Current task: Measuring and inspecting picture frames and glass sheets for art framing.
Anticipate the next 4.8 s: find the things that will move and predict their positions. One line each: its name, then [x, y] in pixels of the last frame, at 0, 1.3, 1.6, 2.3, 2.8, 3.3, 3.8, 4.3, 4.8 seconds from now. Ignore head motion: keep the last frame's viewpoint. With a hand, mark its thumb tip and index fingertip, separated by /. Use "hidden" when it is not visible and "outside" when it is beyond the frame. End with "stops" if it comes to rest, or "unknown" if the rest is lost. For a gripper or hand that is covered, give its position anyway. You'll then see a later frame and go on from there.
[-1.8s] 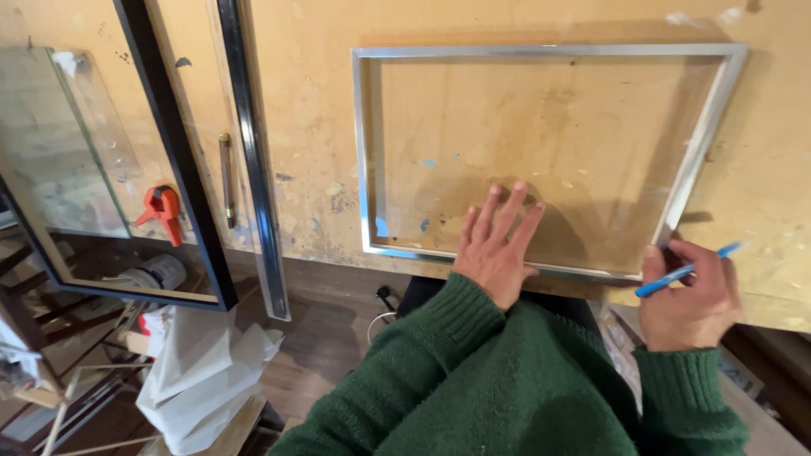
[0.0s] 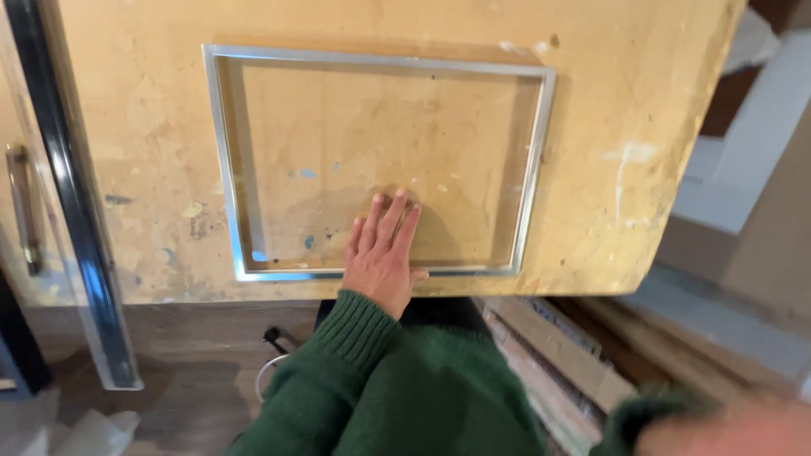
blue pen: hidden [480, 229] [491, 166] [511, 144] [529, 245] [512, 250] [412, 197] [266, 244] [288, 242]
left hand: [425, 273]/[418, 204] [415, 270]/[410, 201] [417, 270]/[409, 201] [417, 270]/[410, 201] [415, 274]/[413, 203] [413, 274]/[414, 206] [403, 256]/[393, 205] [362, 243]/[375, 212] [385, 226]/[405, 198]
right hand: [780, 413]/[736, 366] [477, 246]/[496, 241] [487, 186]/[509, 186] [496, 155]/[504, 155] [528, 239]/[526, 240] [513, 244]/[514, 242] [410, 197]/[409, 192] [262, 249]/[264, 239] [281, 244]/[290, 238]

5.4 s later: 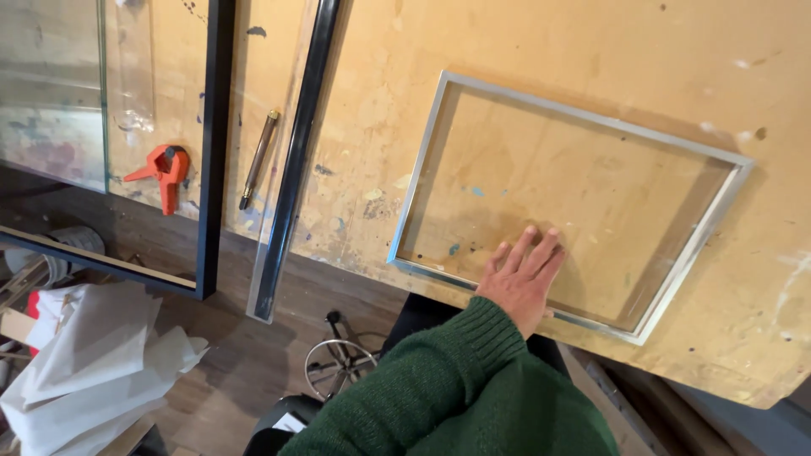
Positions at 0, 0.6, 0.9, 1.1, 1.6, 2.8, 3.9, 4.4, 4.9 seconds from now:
silver picture frame: [558, 209] [558, 209] [558, 209] [558, 209] [558, 209] [640, 202] [675, 364] [706, 302] [635, 276]
left hand: [543, 301]/[560, 248] [545, 313]/[560, 253] [548, 315]/[562, 253] [545, 316]/[561, 253] [542, 307]/[554, 242] [440, 167]/[430, 124] [412, 259]/[397, 240] [428, 238]/[414, 201] [426, 223]/[416, 189]
right hand: [746, 412]/[671, 372] [679, 257]/[653, 244] [700, 264]/[680, 250] outside outside [791, 286]/outside outside outside [809, 358]/outside

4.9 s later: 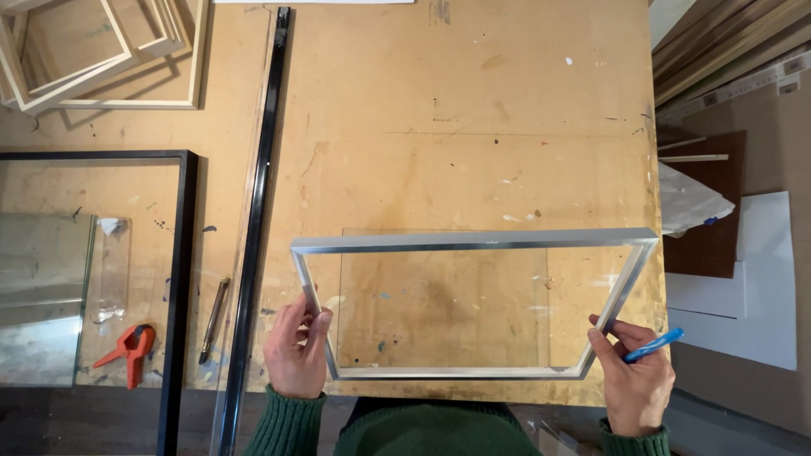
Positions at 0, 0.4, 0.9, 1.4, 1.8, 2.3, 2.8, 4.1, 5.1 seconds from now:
silver picture frame: [466, 308] [463, 312] [461, 313] [438, 288] [442, 228] [495, 250] [486, 286] [469, 304] [467, 311]
blue pen: [653, 345] [645, 346] [639, 346] [624, 316] [621, 219] [661, 265] [655, 329] [636, 345] [630, 347]
left hand: [326, 313]/[315, 292] [331, 312]/[318, 293] [330, 312]/[319, 293] [309, 284]/[302, 275] [317, 216]/[313, 213] [366, 252]/[366, 228] [350, 289]/[349, 262] [339, 303]/[337, 277] [343, 308]/[342, 282]
right hand: [593, 331]/[608, 326] [587, 335]/[599, 329] [582, 337]/[593, 328] [572, 316]/[572, 304] [583, 231]/[575, 224] [619, 270]/[614, 257] [612, 326]/[609, 308] [594, 342]/[592, 326] [590, 344]/[585, 330]

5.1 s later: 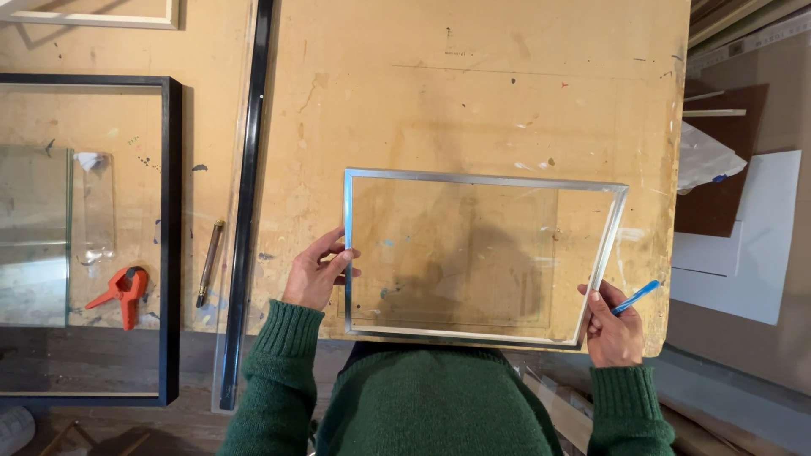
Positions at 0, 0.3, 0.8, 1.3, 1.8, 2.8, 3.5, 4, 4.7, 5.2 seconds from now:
silver picture frame: [475, 258] [479, 259] [468, 267] [471, 264] [474, 260] [473, 267] [462, 262] [464, 261] [478, 265] [495, 262]
blue pen: [635, 298] [642, 302] [640, 304] [642, 305] [642, 304] [654, 303] [674, 354] [514, 330] [508, 313] [575, 294]
left hand: [347, 252]/[345, 226] [343, 253]/[341, 226] [327, 260]/[326, 236] [324, 263]/[320, 234] [322, 261]/[318, 229] [313, 264]/[312, 234] [277, 296]/[290, 300] [291, 296]/[302, 299] [303, 275]/[317, 290] [307, 248]/[329, 278]
right hand: [595, 295]/[590, 281] [599, 298]/[597, 286] [596, 313]/[600, 299] [599, 313]/[606, 296] [600, 310]/[607, 291] [606, 305]/[616, 290] [648, 291]/[655, 273] [500, 283]/[519, 240] [498, 272]/[519, 227] [557, 260]/[603, 209]

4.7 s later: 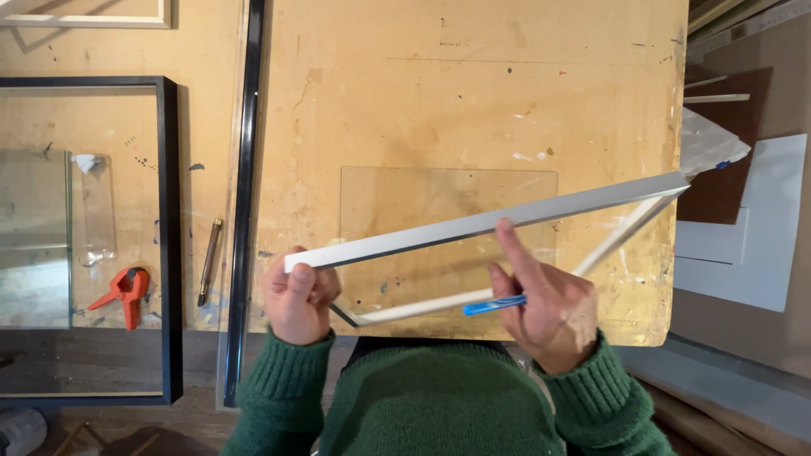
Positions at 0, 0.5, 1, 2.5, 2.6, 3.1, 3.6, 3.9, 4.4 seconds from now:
silver picture frame: [475, 260] [491, 257] [487, 193] [491, 42] [480, 33] outside [433, 4] stops
blue pen: [494, 305] [563, 285] [529, 336] [541, 144] [540, 123] [526, 36] [543, 7] outside outside
left hand: [296, 273]/[312, 289] [301, 247]/[324, 276] [289, 228]/[322, 253] [320, 156]/[304, 134] [319, 154]/[304, 133] [319, 153]/[307, 132] [321, 156]/[308, 134] [319, 155]/[307, 133] [314, 157]/[303, 136]
right hand: [492, 265]/[511, 220] [551, 252]/[596, 198] [527, 320]/[526, 327] [534, 176]/[529, 162] [533, 157]/[527, 144] [519, 81]/[512, 75] [532, 53]/[539, 51] [568, 62]/[593, 39] [541, 180]/[548, 173]

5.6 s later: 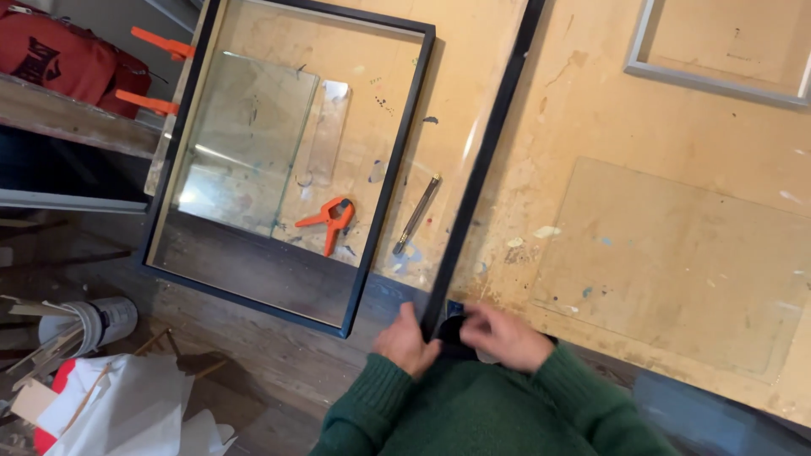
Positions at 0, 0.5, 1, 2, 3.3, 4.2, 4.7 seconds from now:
long black and clear straightedge ruler: [488, 146] [636, 225] outside [793, 307] outside [730, 292] [745, 292]
orange spring clamp: [331, 220] [331, 220] [323, 216] [718, 202] [679, 195] [685, 271] [754, 317]
clear glass sheet: [672, 266] [672, 266] [672, 266] [672, 266] [669, 282] [678, 284] [678, 284]
left hand: [438, 339]/[409, 308] [443, 278]/[433, 261] [332, 247]/[304, 216] [705, 220]/[714, 183] [675, 215]/[663, 193] [675, 280]/[685, 250] [734, 327]/[754, 296]
right hand: [469, 330]/[470, 310] [604, 287]/[621, 292] outside outside [780, 429]/[784, 401] [690, 438]/[711, 446] [690, 437]/[709, 442]

